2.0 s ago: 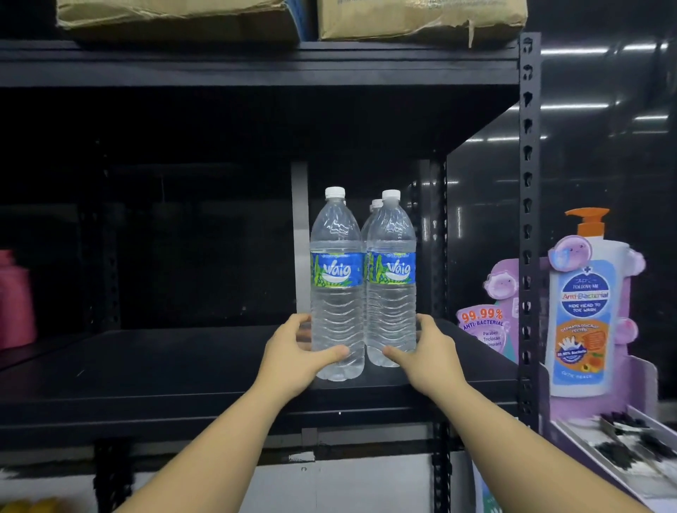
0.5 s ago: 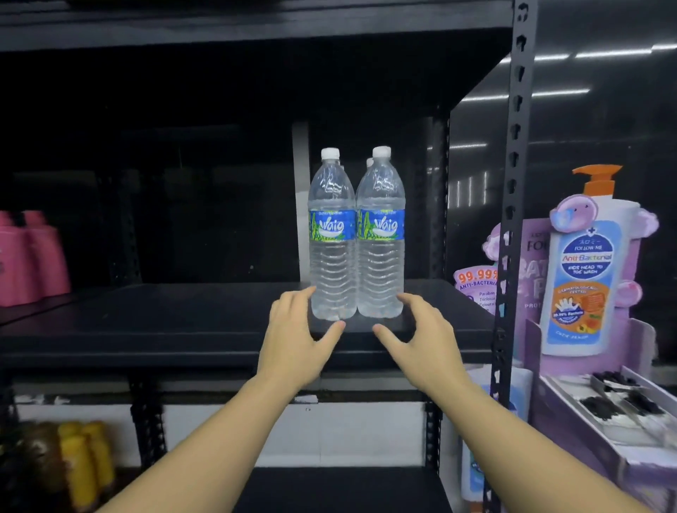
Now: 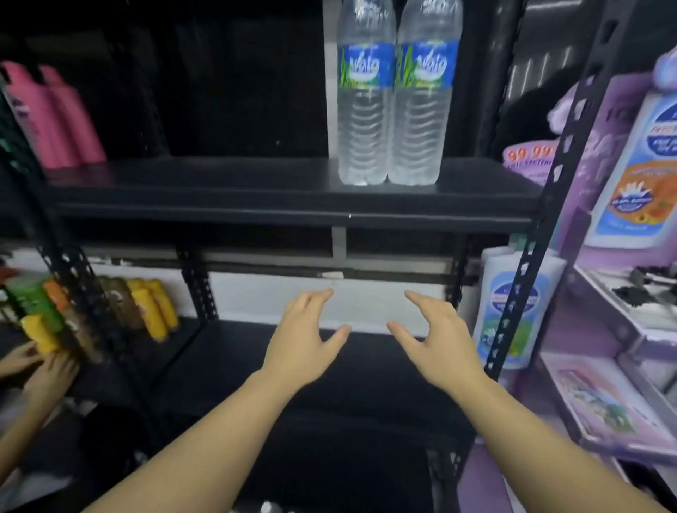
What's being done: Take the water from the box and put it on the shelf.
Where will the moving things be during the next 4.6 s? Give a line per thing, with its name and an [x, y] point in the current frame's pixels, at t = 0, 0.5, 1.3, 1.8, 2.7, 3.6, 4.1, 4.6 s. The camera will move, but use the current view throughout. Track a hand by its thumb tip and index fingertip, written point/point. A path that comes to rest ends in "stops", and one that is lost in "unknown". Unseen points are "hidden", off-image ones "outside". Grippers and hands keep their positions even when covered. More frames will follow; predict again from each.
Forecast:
left hand: [348, 322]/[331, 285] [326, 478]/[316, 447] outside outside outside outside outside outside
right hand: [392, 321]/[407, 288] [377, 478]/[396, 456] outside outside outside outside outside outside

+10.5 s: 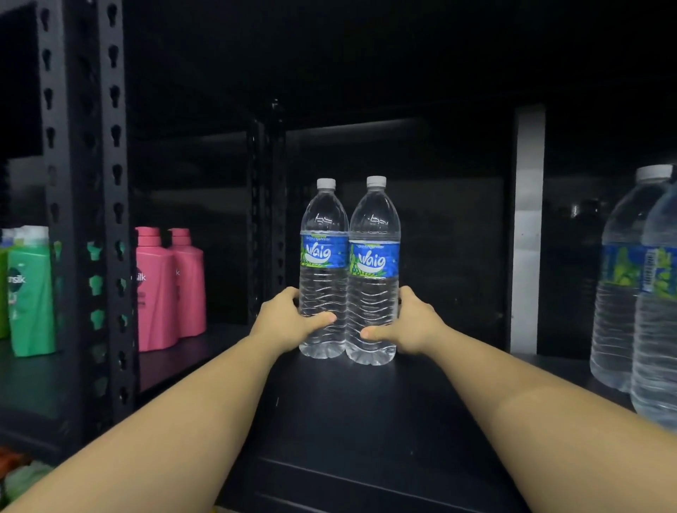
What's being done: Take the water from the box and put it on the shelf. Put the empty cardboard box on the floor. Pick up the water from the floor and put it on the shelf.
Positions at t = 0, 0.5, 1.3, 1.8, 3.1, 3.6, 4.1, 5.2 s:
clear water bottle with blue label: [324, 270] [322, 269] [328, 285] stops
clear water bottle with blue label: [373, 273] [373, 272] [546, 378] hidden hidden hidden hidden hidden
left hand: [337, 319]/[311, 304] [329, 321]/[300, 299] outside unknown
right hand: [359, 336]/[387, 304] [357, 339]/[390, 304] outside unknown

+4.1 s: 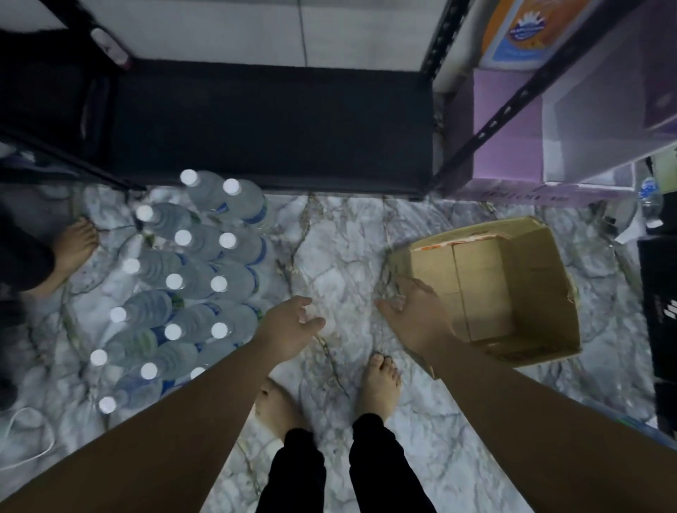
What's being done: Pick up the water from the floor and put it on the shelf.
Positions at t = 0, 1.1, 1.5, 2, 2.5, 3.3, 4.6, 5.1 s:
clear water bottle with blue label: [248, 202] [248, 202] [247, 204] [258, 210] [282, 213] hidden hidden hidden
left hand: [325, 317]/[312, 301] [234, 242]/[222, 227] [240, 247]/[231, 233] [231, 244]/[228, 243] [220, 236]/[214, 240] unknown
right hand: [378, 296]/[395, 276] [234, 202]/[227, 172] [242, 201]/[231, 187] [256, 201]/[250, 189] [265, 201]/[272, 191] unknown

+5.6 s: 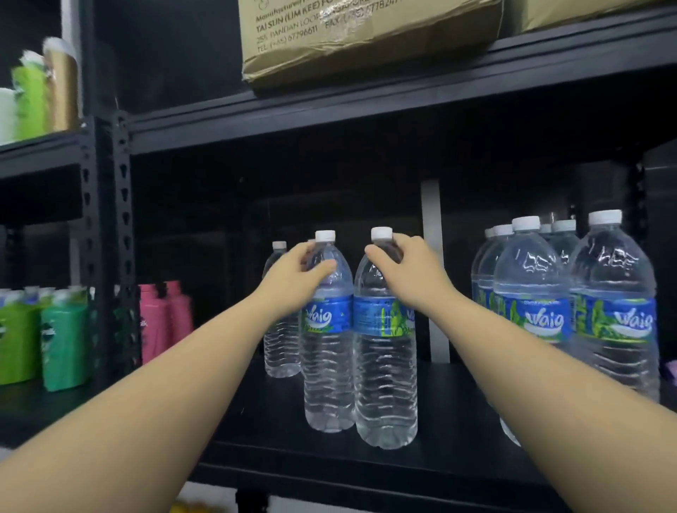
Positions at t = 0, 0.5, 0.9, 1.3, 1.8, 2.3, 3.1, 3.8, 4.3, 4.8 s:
clear water bottle with blue label: [328, 333] [324, 339] [324, 339] [325, 338] [321, 339] [308, 341] [241, 330] [247, 326] [254, 323] [240, 333]
clear water bottle with blue label: [385, 340] [382, 344] [383, 343] [382, 341] [379, 340] [364, 339] [287, 329] [289, 326] [295, 322] [286, 330]
left hand: [335, 263]/[324, 243] [350, 379]/[313, 330] [349, 387]/[314, 344] [348, 392]/[317, 346] [345, 396]/[312, 353] [333, 396]/[301, 355] [264, 379]/[242, 346] [264, 373]/[243, 348] [269, 367]/[249, 359] [252, 391]/[225, 369]
right hand: [367, 247]/[375, 255] [374, 391]/[396, 325] [359, 395]/[405, 341] [363, 399]/[404, 352] [366, 400]/[402, 357] [352, 399]/[387, 359] [276, 384]/[313, 352] [282, 383]/[310, 348] [290, 377]/[314, 352] [272, 388]/[313, 362]

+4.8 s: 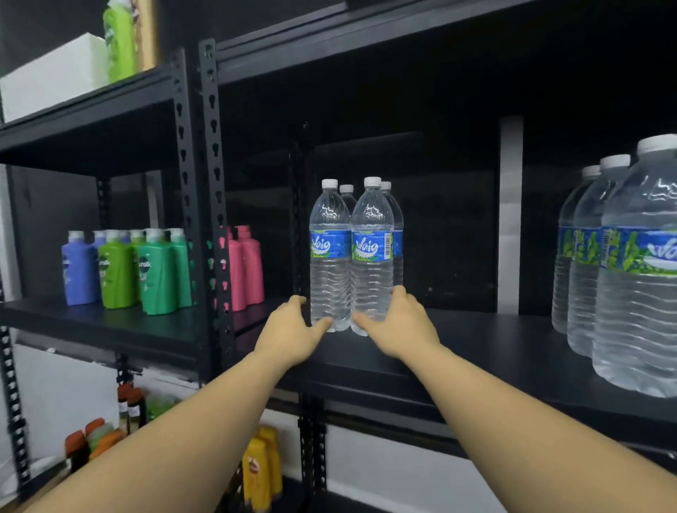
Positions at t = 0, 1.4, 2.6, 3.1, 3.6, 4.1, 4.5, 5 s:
clear water bottle with blue label: hidden outside outside outside outside outside [386, 315] [399, 265]
clear water bottle with blue label: hidden outside outside outside outside outside [483, 328] [465, 266]
left hand: [331, 318]/[303, 300] outside outside outside outside [387, 341]/[370, 344] [399, 155]/[385, 168] [409, 160]/[402, 165]
right hand: [352, 315]/[387, 298] outside outside outside outside [460, 349]/[465, 359] [454, 152]/[457, 155] [450, 155]/[453, 153]

